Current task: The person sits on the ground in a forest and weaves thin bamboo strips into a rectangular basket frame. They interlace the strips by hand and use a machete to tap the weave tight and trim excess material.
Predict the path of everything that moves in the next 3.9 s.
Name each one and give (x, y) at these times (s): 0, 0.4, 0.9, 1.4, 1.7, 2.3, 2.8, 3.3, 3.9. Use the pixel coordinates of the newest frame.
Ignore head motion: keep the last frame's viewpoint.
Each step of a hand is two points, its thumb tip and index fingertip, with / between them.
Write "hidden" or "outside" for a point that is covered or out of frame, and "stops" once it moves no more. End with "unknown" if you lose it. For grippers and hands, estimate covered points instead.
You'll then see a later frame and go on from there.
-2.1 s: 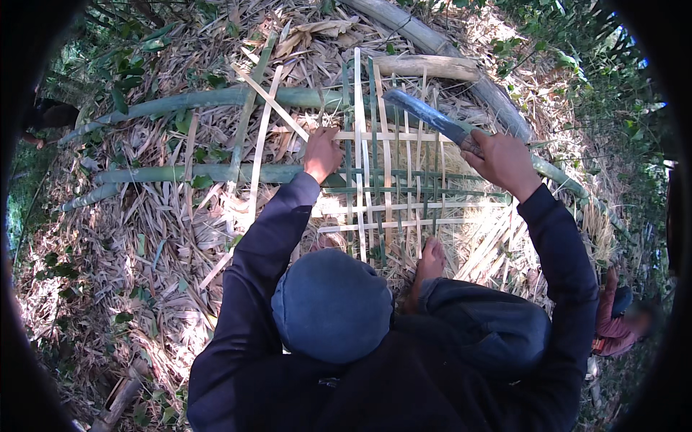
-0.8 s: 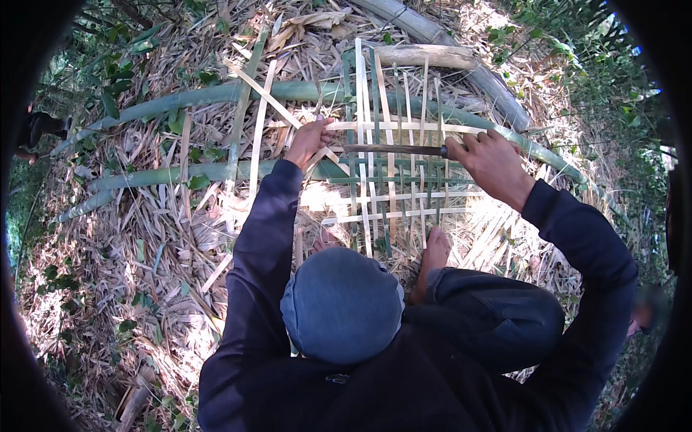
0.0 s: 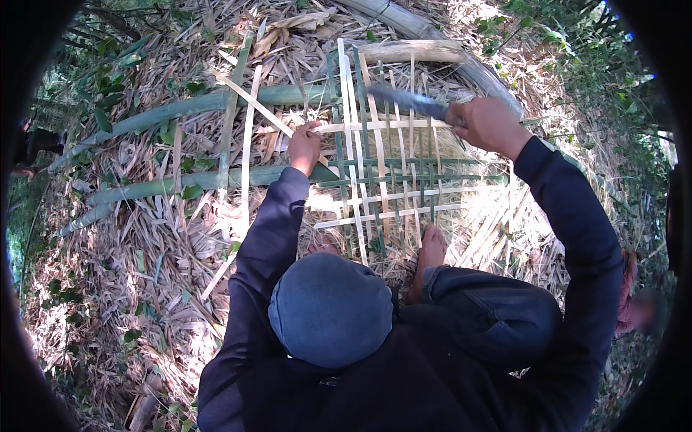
machete: (422, 105) (422, 125) (416, 99) (456, 100) (451, 129) (447, 118) (441, 108) (433, 106) (444, 119)
right hand: (458, 131)/(461, 123) (458, 146)/(460, 135) (452, 128)/(456, 116) (489, 129)/(493, 121) (481, 151)/(482, 145) (485, 133)/(483, 127) (475, 143)/(483, 136) (473, 133)/(478, 125) (480, 143)/(487, 131)

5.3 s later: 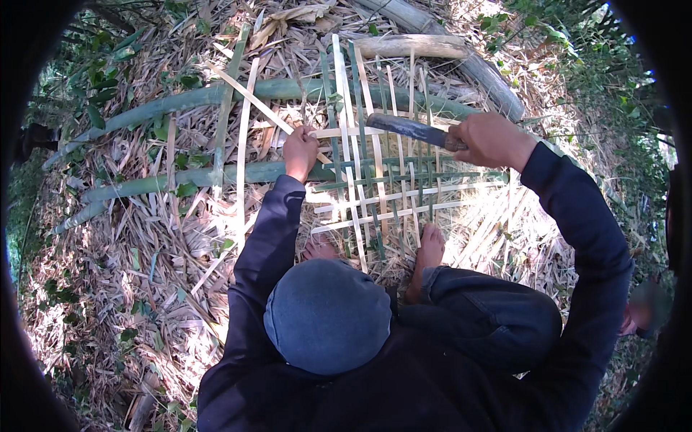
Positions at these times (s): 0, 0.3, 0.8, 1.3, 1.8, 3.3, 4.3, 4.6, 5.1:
machete: (419, 131) (417, 130) (426, 117) (449, 120) (440, 139) (463, 124) (468, 111) (471, 128) (441, 118)
right hand: (457, 156)/(461, 140) (456, 153)/(457, 144) (472, 148)/(476, 135) (483, 152)/(488, 142) (475, 168)/(477, 156) (494, 154)/(500, 143) (496, 148)/(502, 141) (502, 161)/(508, 148) (478, 147)/(486, 137)

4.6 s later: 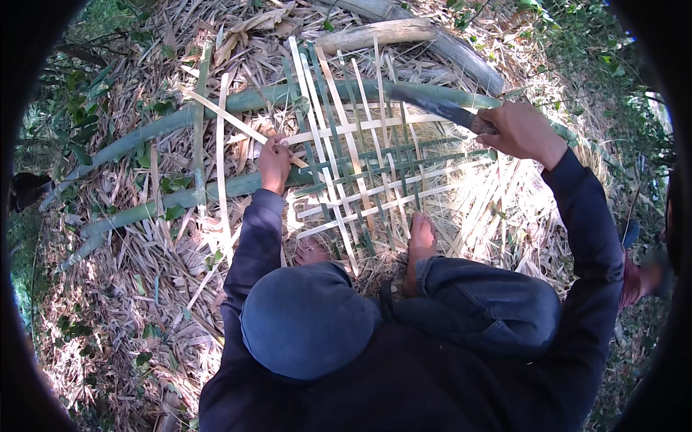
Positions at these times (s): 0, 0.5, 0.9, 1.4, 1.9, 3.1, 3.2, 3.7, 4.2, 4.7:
machete: (444, 109) (410, 103) (408, 100) (408, 89) (417, 127) (402, 97) (402, 93) (404, 121) (393, 131) (397, 102)
woven bamboo lattice: (365, 164) (364, 162) (365, 163) (362, 165) (366, 165) (381, 162) (383, 162) (379, 169) stops
left hand: (285, 141)/(285, 137) (285, 141)/(284, 137) (287, 143)/(288, 139) (282, 147)/(284, 140) (289, 143)/(291, 139) (329, 145)/(329, 136) (332, 146)/(332, 136) (326, 161)/(325, 141) (318, 170)/(319, 155) (319, 172)/(324, 150)
right hand: (482, 139)/(487, 124) (453, 127)/(461, 116) (451, 125)/(458, 108) (453, 122)/(457, 108) (463, 147)/(464, 131) (452, 126)/(457, 108) (449, 132)/(456, 115) (445, 144)/(449, 125) (436, 159)/(441, 142) (436, 151)/(443, 132)

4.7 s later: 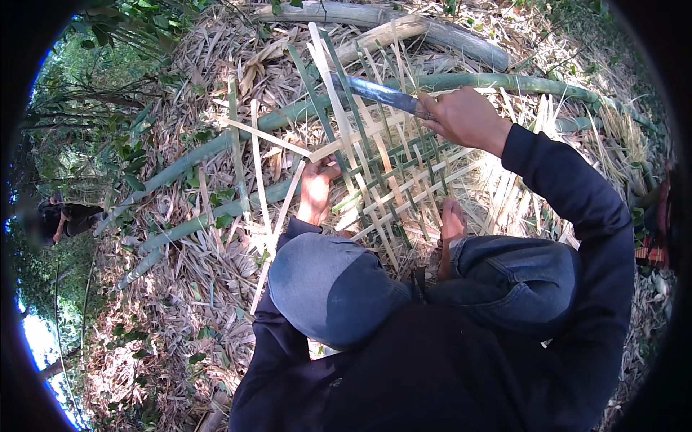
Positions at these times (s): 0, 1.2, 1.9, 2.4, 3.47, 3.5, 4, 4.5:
machete: (387, 96) (533, 44) (486, 48) (410, 26) (417, 121) (417, 122) (448, 99) (419, 91)
woven bamboo lattice: (388, 158) (372, 111) (347, 138) (341, 149) (342, 151) (342, 152) (351, 147) (358, 164)
left hand: (337, 169)/(340, 151) (300, 126)/(306, 117) (295, 171)/(298, 157) (294, 195)/(293, 177) (275, 170)/(274, 179) (275, 171)/(275, 179) (281, 167)/(282, 173) (284, 191)/(289, 195)
right hand: (434, 131)/(436, 113) (535, 127)/(543, 117) (504, 150)/(514, 131) (461, 130)/(473, 104) (461, 171)/(469, 154) (463, 171)/(471, 154) (501, 170)/(511, 155) (466, 165)/(479, 150)

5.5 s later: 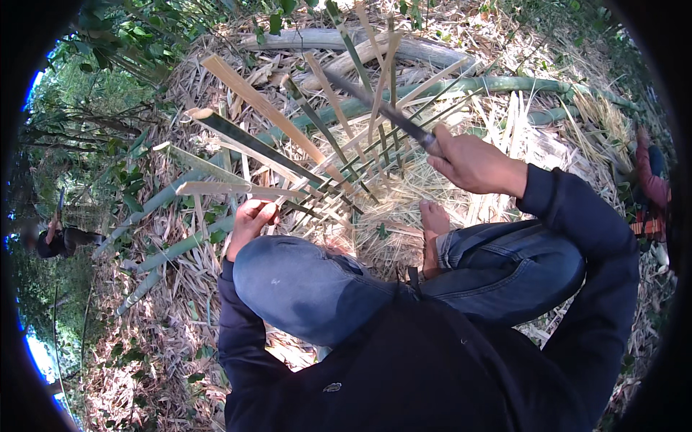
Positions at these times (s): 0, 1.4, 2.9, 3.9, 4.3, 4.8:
machete: (386, 110) (427, 110) (484, 57) (324, 87) (335, 99) (346, 52)
woven bamboo lattice: (341, 178) (332, 171) (341, 164) stops
left hand: (271, 206)/(276, 211) (265, 203)/(267, 208) (271, 187)/(273, 195) (274, 190)/(275, 198) (272, 193)/(275, 199) (274, 187)/(277, 195)
right hand: (432, 161)/(444, 148) (475, 163)/(483, 149) (535, 158)/(532, 144) (385, 159)/(403, 143) (388, 168)/(402, 153) (387, 154)/(394, 131)

